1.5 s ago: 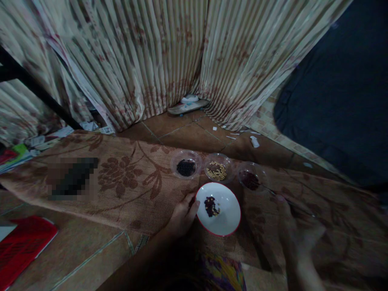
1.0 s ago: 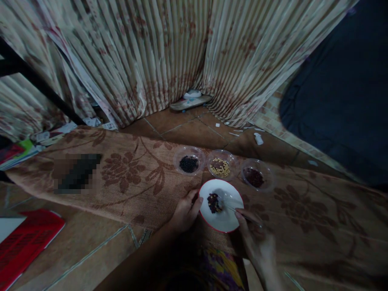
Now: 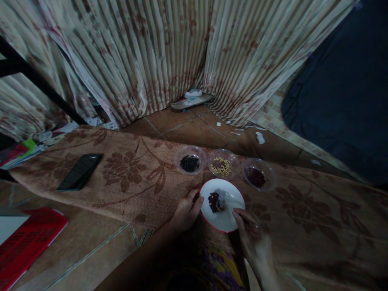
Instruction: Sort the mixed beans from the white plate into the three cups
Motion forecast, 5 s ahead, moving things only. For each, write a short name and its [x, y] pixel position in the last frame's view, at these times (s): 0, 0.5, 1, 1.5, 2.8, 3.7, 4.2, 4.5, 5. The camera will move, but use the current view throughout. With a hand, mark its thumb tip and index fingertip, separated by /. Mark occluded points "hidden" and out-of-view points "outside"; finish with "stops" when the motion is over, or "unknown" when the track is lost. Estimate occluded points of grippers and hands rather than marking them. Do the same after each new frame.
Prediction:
pair of metal chopsticks: [240, 216] [240, 216] [296, 194] [248, 213] [243, 216] [239, 215] [240, 215] [280, 210] [282, 209]
right hand: [236, 216]/[234, 213] [236, 216]/[234, 213] [295, 193]/[293, 192] [247, 214]/[244, 211] [239, 217]/[236, 215] [235, 216]/[232, 213] [235, 216]/[232, 214] [270, 207]/[269, 205] [272, 207]/[272, 206]

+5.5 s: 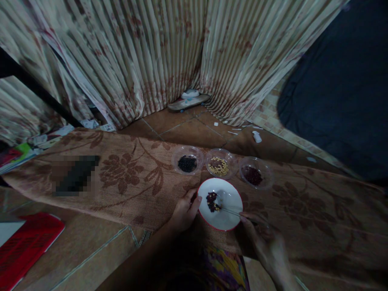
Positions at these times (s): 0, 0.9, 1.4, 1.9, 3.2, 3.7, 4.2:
pair of metal chopsticks: [244, 216] [243, 217] [242, 218] [295, 197] [240, 216] [237, 217] [256, 215]
right hand: [244, 220]/[241, 217] [242, 220]/[239, 217] [240, 220]/[236, 217] [286, 195]/[284, 194] [237, 218]/[235, 216] [234, 219]/[232, 216] [253, 214]/[251, 212]

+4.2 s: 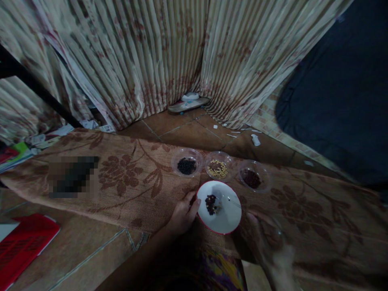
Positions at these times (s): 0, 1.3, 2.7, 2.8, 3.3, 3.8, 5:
pair of metal chopsticks: [255, 218] [236, 221] [235, 223] [237, 222] [238, 222] [291, 195] [239, 219]
right hand: [252, 218]/[249, 215] [232, 224]/[229, 223] [232, 225]/[229, 221] [233, 225]/[230, 221] [236, 226]/[232, 223] [286, 193]/[284, 192] [236, 222]/[233, 220]

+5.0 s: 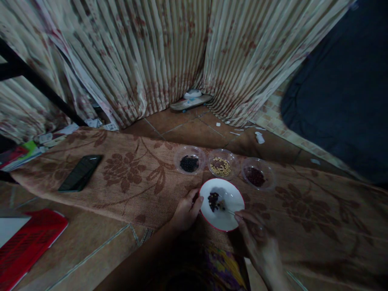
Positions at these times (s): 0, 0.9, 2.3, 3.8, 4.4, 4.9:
pair of metal chopsticks: [242, 217] [239, 219] [256, 218] [238, 218] stops
right hand: [239, 220]/[236, 217] [236, 221]/[232, 218] [254, 218]/[250, 215] [235, 221]/[231, 217] [235, 221]/[229, 217] [236, 222]/[233, 218]

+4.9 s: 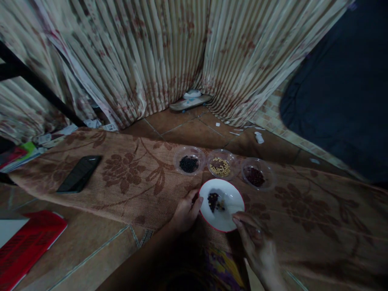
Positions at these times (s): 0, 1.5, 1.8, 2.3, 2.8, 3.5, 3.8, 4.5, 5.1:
pair of metal chopsticks: [240, 219] [236, 217] [236, 218] [293, 204] [257, 211] [236, 217] [236, 217] [236, 217] [298, 190]
right hand: [236, 223]/[233, 219] [232, 219]/[228, 217] [232, 219]/[228, 216] [281, 200]/[278, 199] [254, 211]/[252, 209] [232, 220]/[228, 218] [233, 220]/[229, 218] [232, 220]/[228, 217] [293, 191]/[292, 191]

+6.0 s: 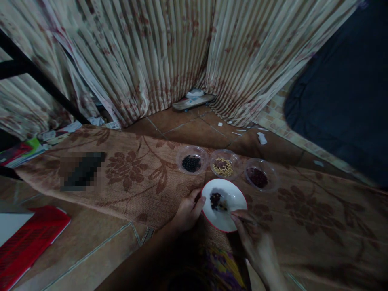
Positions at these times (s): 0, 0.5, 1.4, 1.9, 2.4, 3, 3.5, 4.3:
pair of metal chopsticks: [239, 216] [239, 215] [240, 215] [236, 214] [237, 215] [255, 214] [296, 200] [237, 215]

